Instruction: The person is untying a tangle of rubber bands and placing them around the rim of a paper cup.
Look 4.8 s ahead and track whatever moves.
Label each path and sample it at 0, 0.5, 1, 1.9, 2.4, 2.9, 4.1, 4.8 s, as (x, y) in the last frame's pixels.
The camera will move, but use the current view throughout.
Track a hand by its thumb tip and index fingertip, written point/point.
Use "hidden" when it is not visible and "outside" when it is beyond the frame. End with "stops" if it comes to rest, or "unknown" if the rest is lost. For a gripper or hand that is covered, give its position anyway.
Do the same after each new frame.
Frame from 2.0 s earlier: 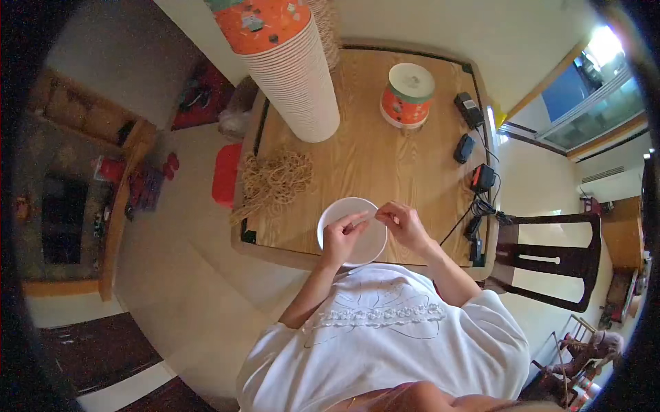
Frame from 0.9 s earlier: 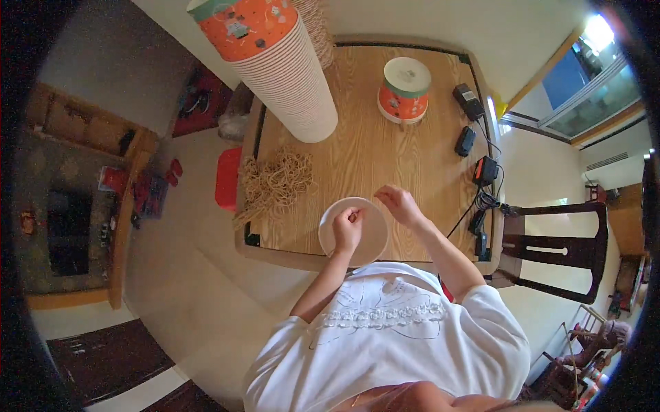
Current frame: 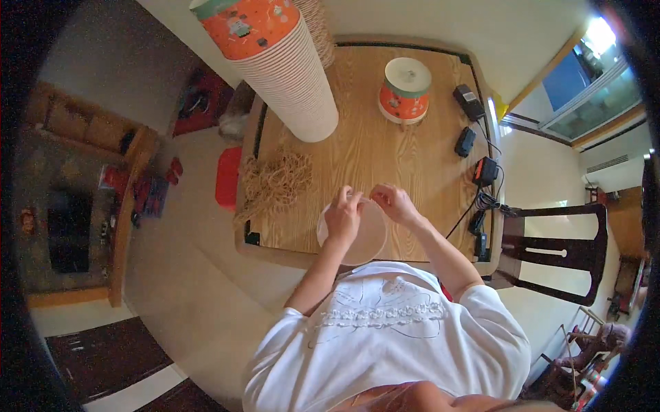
orange printed paper bucket: (353, 233) (398, 232) (401, 232) (394, 234) (389, 237) (394, 235) (392, 241) (389, 243)
tan twine string: (365, 199) (374, 200) (373, 199) (379, 198) (375, 202) (369, 202) (371, 218) (370, 214)
left hand: (360, 204)/(359, 195) (373, 205)/(374, 203) (379, 203)/(379, 203) (377, 202)/(376, 203) (374, 214)/(375, 209) (376, 214)/(377, 209) (369, 214)/(374, 213) (366, 215)/(370, 212)
right hand: (376, 198)/(375, 195) (377, 193)/(375, 192) (369, 195)/(377, 195) (379, 192)/(384, 192) (376, 195)/(377, 195) (376, 198)/(368, 196) (377, 217)/(377, 212) (376, 213)/(375, 213)

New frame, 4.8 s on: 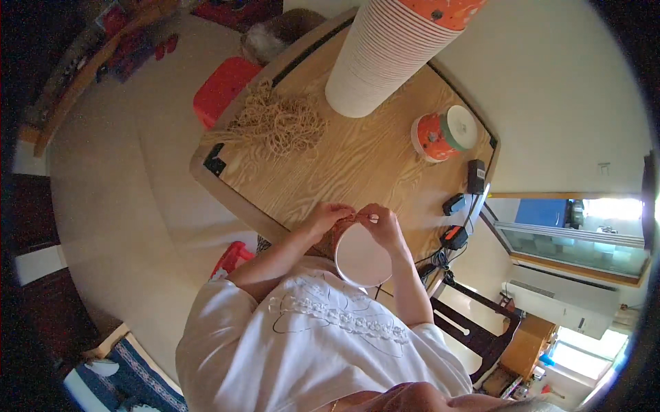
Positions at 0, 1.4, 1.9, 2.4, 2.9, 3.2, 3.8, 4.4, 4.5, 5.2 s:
left hand: (351, 213)/(354, 212) (344, 217)/(348, 222) (351, 222)/(353, 222) (346, 221)/(347, 221) (348, 222)/(349, 222) (347, 219)/(347, 222) (347, 219)/(348, 219) (335, 209)/(335, 212) (341, 214)/(341, 216) (364, 237)/(366, 237)
right hand: (361, 218)/(360, 217) (354, 221)/(357, 209) (358, 219)/(360, 213) (355, 226)/(359, 220) (356, 225)/(359, 221) (359, 224)/(360, 222) (363, 222)/(360, 220) (364, 222)/(362, 220) (364, 218)/(362, 217) (372, 206)/(373, 207)

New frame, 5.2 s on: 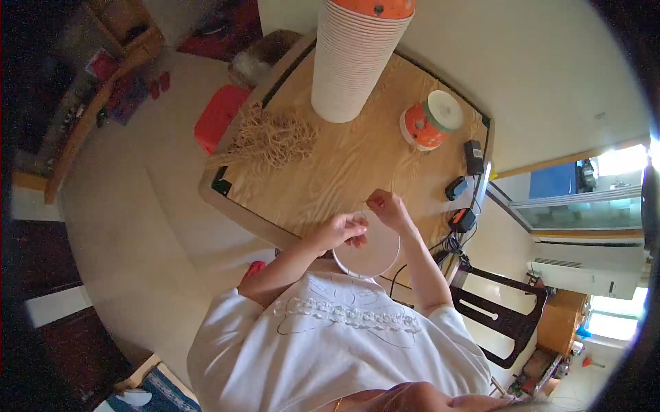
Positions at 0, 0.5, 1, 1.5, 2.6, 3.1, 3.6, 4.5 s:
orange printed paper bucket: (366, 245) (364, 243) (364, 240) (364, 241) (362, 247) (364, 242) (367, 232) (393, 199)
left hand: (365, 230)/(368, 230) (367, 190)/(365, 188) (368, 190)/(364, 186) (359, 188)/(355, 188) (365, 201)/(359, 200) (373, 195)/(375, 183) (344, 215)/(342, 204) (355, 206)/(367, 188)
right hand: (371, 201)/(372, 202) (369, 201)/(366, 201) (378, 192)/(374, 198) (376, 203)/(375, 206) (375, 211)/(373, 215) (378, 216)/(375, 209) (406, 221)/(401, 223) (423, 196)/(423, 175)

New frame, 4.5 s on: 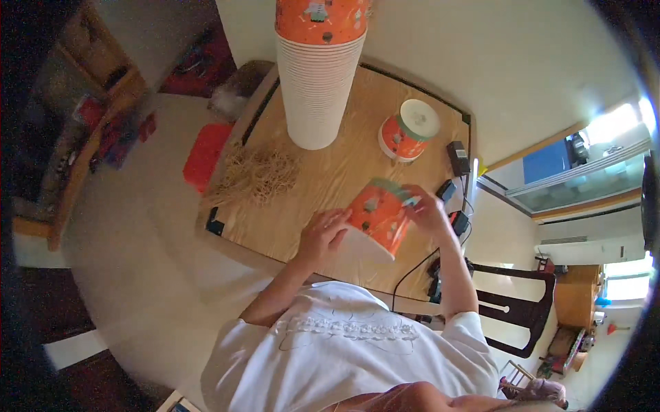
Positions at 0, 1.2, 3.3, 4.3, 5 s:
orange printed paper bucket: (377, 218) (414, 133) (411, 128) stops
orange printed paper bucket: (322, 20) (322, 20) (322, 20) outside outside
left hand: (342, 231)/(350, 213) (386, 168)/(390, 157) (375, 160)/(378, 149) (316, 78)/(318, 52) (305, 104)/(307, 79)
right hand: (408, 210)/(405, 189) (432, 148)/(429, 135) (429, 131)/(429, 117) outside (559, 17)/outside

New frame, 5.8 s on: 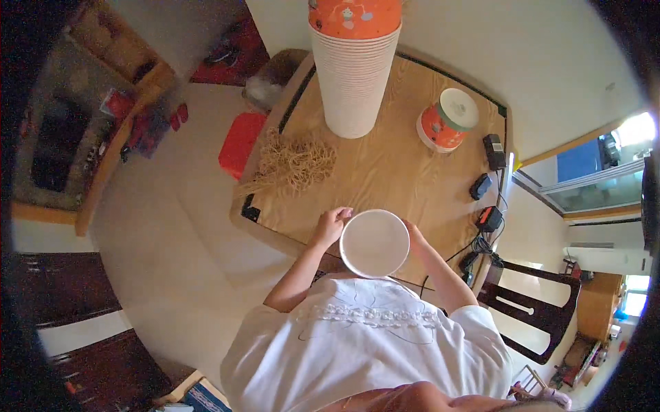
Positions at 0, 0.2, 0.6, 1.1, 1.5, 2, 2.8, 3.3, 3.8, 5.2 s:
tan twine string: hidden hidden hidden (319, 149) (237, 130) (339, 217) (376, 230) (381, 235) (389, 232) (406, 234)
left hand: (346, 212)/(349, 211) (346, 207)/(348, 205) (329, 185)/(331, 180) (320, 152)/(318, 152) (219, 132)/(218, 127) (330, 218)/(334, 215) (374, 239)/(374, 238) (379, 237)/(379, 237) (387, 235)/(387, 231) (399, 235)/(398, 231)
right hand: (396, 223)/(390, 222) (401, 222)/(406, 208) (403, 221)/(404, 205) (404, 224)/(403, 206) (404, 222)/(403, 206) (402, 208)/(405, 200) (384, 234)/(383, 236) (389, 238)/(388, 234) (395, 233)/(395, 233) (410, 238)/(407, 233)

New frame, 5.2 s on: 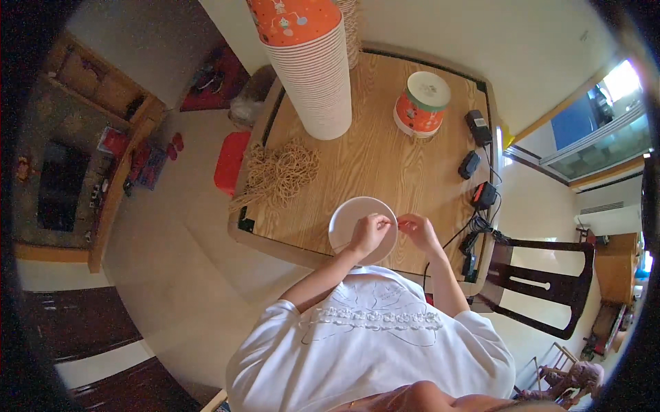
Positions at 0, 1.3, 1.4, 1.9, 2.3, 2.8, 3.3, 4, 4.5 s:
orange printed paper bucket: (363, 231) (382, 242) (386, 242) (386, 245) (384, 243) (387, 243) (388, 243) (387, 245) (381, 246)
tan twine string: (396, 222) (386, 206) (387, 206) (338, 224) (384, 202) (387, 202) (383, 203) stops
left hand: (389, 225)/(388, 221) (383, 207)/(379, 204) (383, 209)/(378, 206) (385, 205)/(384, 206) (386, 205)/(385, 205) (384, 204)/(381, 203) (377, 209)/(381, 205) (379, 214)/(379, 207) (374, 203)/(377, 207)
right hand: (401, 226)/(398, 222) (395, 204)/(396, 202) (395, 203)/(396, 201) (386, 194)/(383, 189) (386, 196)/(386, 194) (385, 193)/(393, 199) (383, 196)/(387, 200) stops

